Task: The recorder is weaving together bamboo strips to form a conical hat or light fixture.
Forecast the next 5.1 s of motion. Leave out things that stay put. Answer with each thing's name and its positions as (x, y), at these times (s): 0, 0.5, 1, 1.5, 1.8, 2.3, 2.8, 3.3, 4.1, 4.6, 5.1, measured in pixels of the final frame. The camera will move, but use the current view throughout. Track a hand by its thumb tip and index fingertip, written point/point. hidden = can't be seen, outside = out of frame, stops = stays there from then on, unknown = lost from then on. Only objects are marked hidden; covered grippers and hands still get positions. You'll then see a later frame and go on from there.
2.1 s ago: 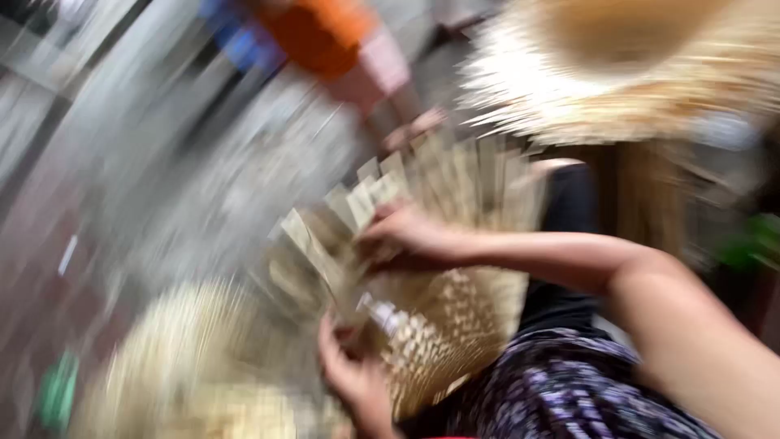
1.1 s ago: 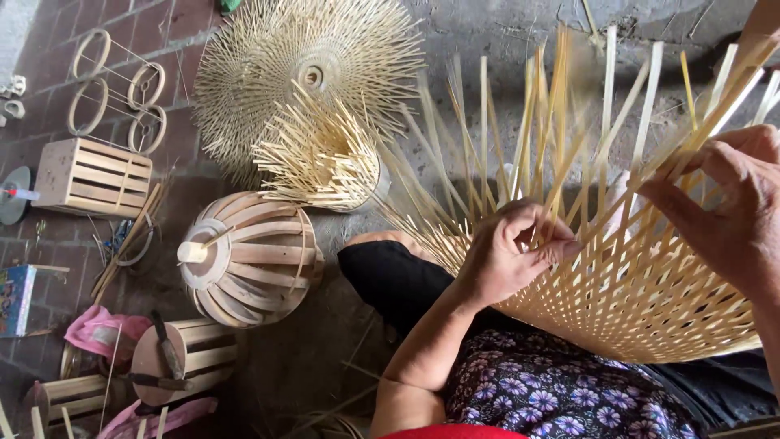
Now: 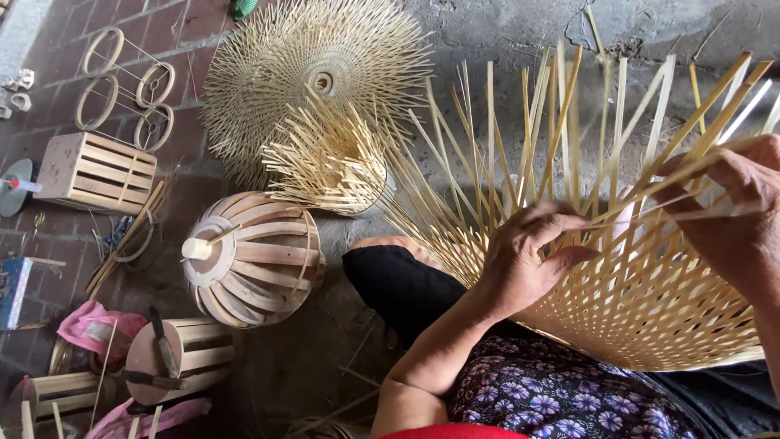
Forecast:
partly woven bamboo cone: (613, 283) (612, 282) (614, 283) (614, 286) (614, 287) (622, 292) (626, 266) (627, 279) (627, 273) (630, 273) (605, 282)
left hand: (592, 256)/(582, 224) (602, 257)/(592, 236) (602, 258)/(599, 236) (608, 260)/(602, 238) (611, 261)/(605, 241) (617, 265)/(614, 242) (571, 241)/(573, 231) (584, 251)/(585, 240) (572, 241)/(572, 232) (577, 243)/(578, 235) (549, 226)/(528, 183)
right hand: (654, 187)/(666, 180) (655, 191)/(667, 188) (653, 191)/(676, 185) (644, 201)/(661, 180) (640, 202)/(663, 183) (644, 215)/(653, 193) (617, 186)/(635, 173) (593, 204)/(615, 157) (625, 225)/(644, 218) (622, 183)/(657, 165) (629, 197)/(684, 114)

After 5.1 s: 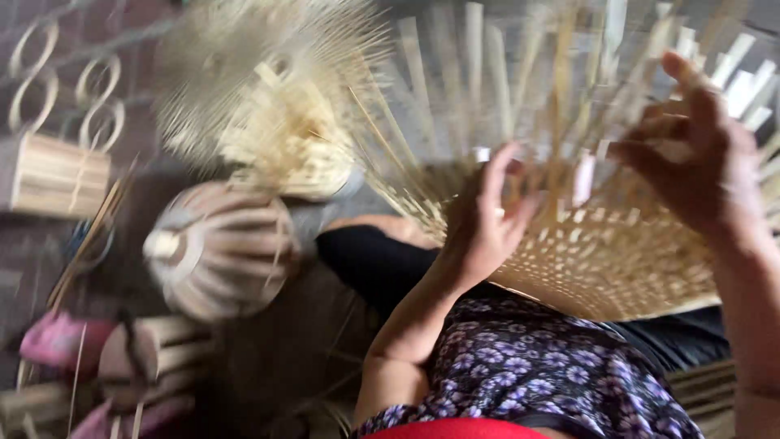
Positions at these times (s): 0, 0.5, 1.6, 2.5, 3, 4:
partly woven bamboo cone: (585, 238) (606, 206) (579, 226) (579, 228) (579, 227) (586, 239)
left hand: (528, 186)/(504, 141) (590, 179)/(592, 153) (571, 187)/(561, 158) (572, 202)/(572, 165) (573, 204)/(563, 162) (583, 216)/(588, 177)
right hand: (605, 152)/(658, 60) (659, 121)/(706, 52) (615, 137)/(649, 75) (616, 136)/(653, 76) (615, 135)/(647, 81) (627, 177)/(641, 161)

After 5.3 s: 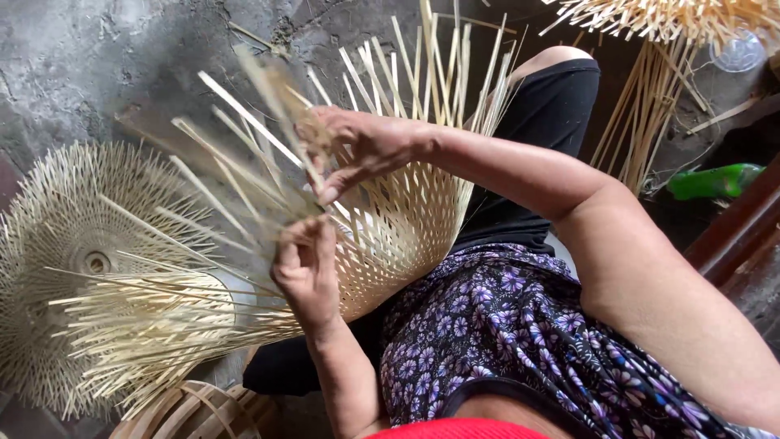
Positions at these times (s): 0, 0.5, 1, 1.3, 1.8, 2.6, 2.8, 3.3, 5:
partly woven bamboo cone: (369, 226) (364, 227) (366, 222) (366, 223) (362, 231) (363, 224) (363, 226) (362, 233) (383, 212)
left hand: (334, 225)/(331, 219) (329, 240)/(305, 226) (329, 230)/(319, 225) (331, 228)/(330, 224) (323, 228)/(313, 222) (336, 235)/(329, 239) (329, 235)/(327, 236) (332, 229)/(317, 232) unknown
right hand: (327, 209)/(326, 191) (307, 189)/(312, 163) (303, 181)/(302, 130) (307, 203)/(294, 188) (327, 215)/(301, 172) (313, 199)/(316, 173) (308, 214)/(290, 188) (326, 215)/(298, 160) (318, 157)/(315, 150)

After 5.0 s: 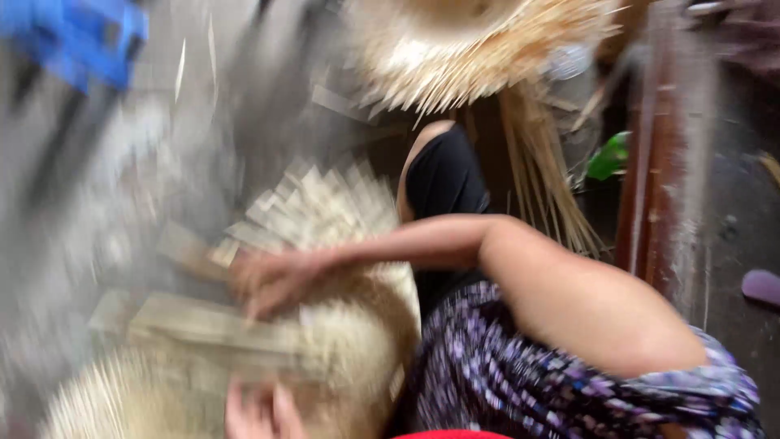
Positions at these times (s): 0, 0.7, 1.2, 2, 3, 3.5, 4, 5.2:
partly woven bamboo cone: (329, 335) (298, 352) (300, 359) (318, 363) (328, 343) (331, 345) (322, 349) (323, 369)
right hand: (254, 317)/(252, 310) (238, 305)/(248, 288) (249, 311)/(251, 291) (266, 300)/(274, 288) (283, 331)/(267, 310) (276, 337)/(240, 328) (266, 325)/(282, 300) (275, 314)/(262, 300)

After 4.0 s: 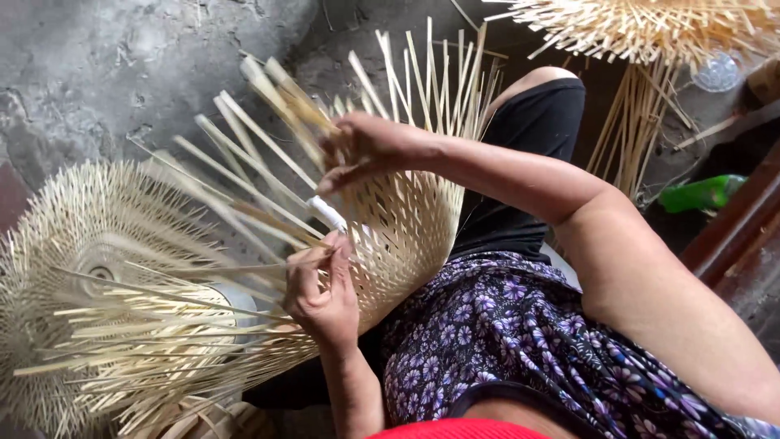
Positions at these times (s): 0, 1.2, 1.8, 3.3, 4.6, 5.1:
partly woven bamboo cone: (372, 244) (359, 262) (330, 244) (348, 249) (351, 244) (350, 237)
left hand: (346, 242)/(338, 238) (347, 243)/(334, 242) (313, 324)/(287, 310) (317, 250)/(300, 255) (313, 245)/(306, 248) (313, 251)/(312, 249)
right hand: (327, 195)/(346, 179) (332, 189)/(326, 169) (315, 153)/(307, 143) (296, 195)/(300, 176) (297, 183)/(305, 169) (296, 217)/(289, 202)

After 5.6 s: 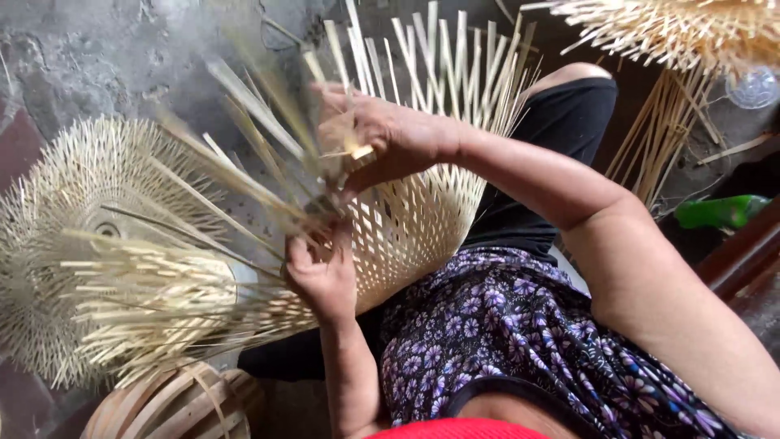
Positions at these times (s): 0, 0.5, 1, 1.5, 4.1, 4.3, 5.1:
partly woven bamboo cone: (384, 229) (382, 224) (378, 242) (359, 239) (414, 186) (406, 214) (392, 225)
left hand: (340, 219)/(327, 218) (350, 234)/(353, 223) (356, 233)/(358, 229) (333, 225)/(327, 217) unknown
right hand: (340, 195)/(354, 171) (341, 179)/(337, 156) (344, 198)/(346, 174) (338, 189)/(328, 159) (371, 175)/(357, 150) (363, 177)/(361, 160) (349, 166)/(357, 152)

